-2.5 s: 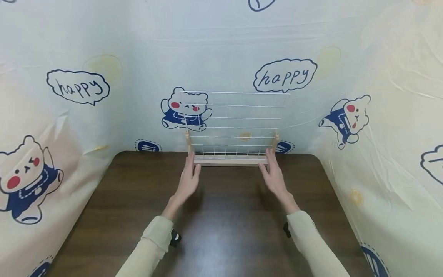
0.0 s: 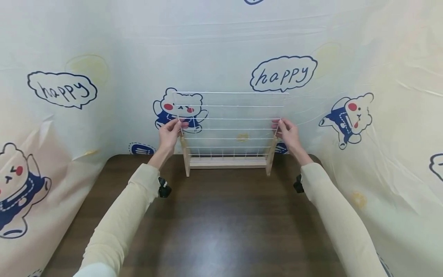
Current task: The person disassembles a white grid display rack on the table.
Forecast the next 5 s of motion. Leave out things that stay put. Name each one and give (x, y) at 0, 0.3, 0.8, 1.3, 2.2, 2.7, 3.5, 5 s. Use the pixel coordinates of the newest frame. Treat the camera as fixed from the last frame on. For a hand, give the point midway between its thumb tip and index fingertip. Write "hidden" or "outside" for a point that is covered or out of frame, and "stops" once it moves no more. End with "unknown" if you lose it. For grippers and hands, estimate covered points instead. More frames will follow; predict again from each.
white wire grid panel: (229, 129) (230, 129) (229, 127) (229, 127) (229, 126) (229, 125) (230, 121) (229, 113)
left hand: (175, 120) (176, 120) (175, 118) (174, 117) (174, 115) (172, 115) (169, 110) (168, 102)
right hand: (271, 122) (270, 122) (271, 121) (271, 119) (272, 118) (273, 115) (275, 111) (277, 100)

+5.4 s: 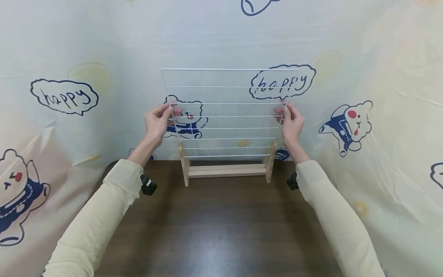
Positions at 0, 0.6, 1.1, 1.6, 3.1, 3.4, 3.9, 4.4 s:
white wire grid panel: (228, 116) (227, 113) (228, 108) (229, 104) (230, 99) (231, 99) (232, 103) (232, 107)
left hand: (167, 105) (165, 101) (164, 95) (163, 90) (160, 82) (161, 82) (162, 86) (163, 90)
right hand: (278, 104) (279, 99) (281, 94) (283, 91) (286, 86) (288, 86) (289, 88) (289, 92)

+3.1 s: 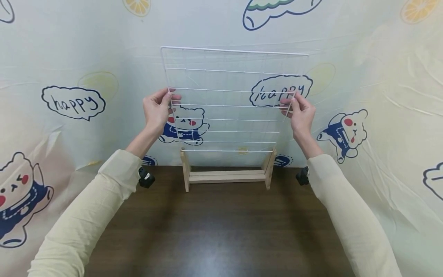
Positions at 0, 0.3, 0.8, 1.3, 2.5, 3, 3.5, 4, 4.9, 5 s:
white wire grid panel: (231, 106) (232, 106) (233, 110) (233, 113) (233, 126) (234, 132) (235, 138) (233, 146) (233, 159) (233, 160)
left hand: (165, 89) (166, 89) (167, 93) (168, 97) (170, 111) (173, 119) (174, 125) (173, 132) (176, 147) (176, 148)
right hand: (285, 94) (286, 94) (287, 97) (287, 100) (284, 113) (283, 121) (283, 127) (279, 134) (277, 146) (277, 147)

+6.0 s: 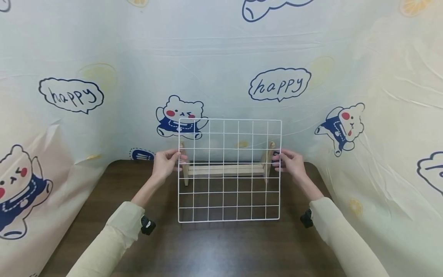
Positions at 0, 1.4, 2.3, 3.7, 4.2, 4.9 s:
white wire grid panel: (230, 165) (231, 179) (231, 188) (230, 208) (229, 213) (229, 217)
left hand: (175, 151) (176, 164) (178, 175) (178, 197) (178, 202) (178, 207)
right hand: (272, 153) (272, 168) (272, 175) (268, 196) (266, 201) (266, 206)

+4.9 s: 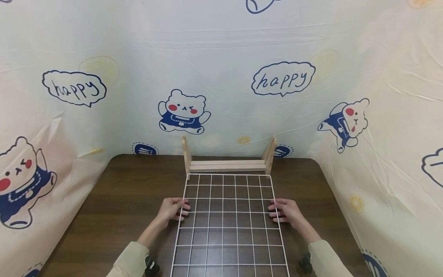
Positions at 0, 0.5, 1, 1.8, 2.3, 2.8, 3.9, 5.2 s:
left hand: (179, 203) (179, 204) (179, 207) (176, 207) (177, 208) (177, 209) stops

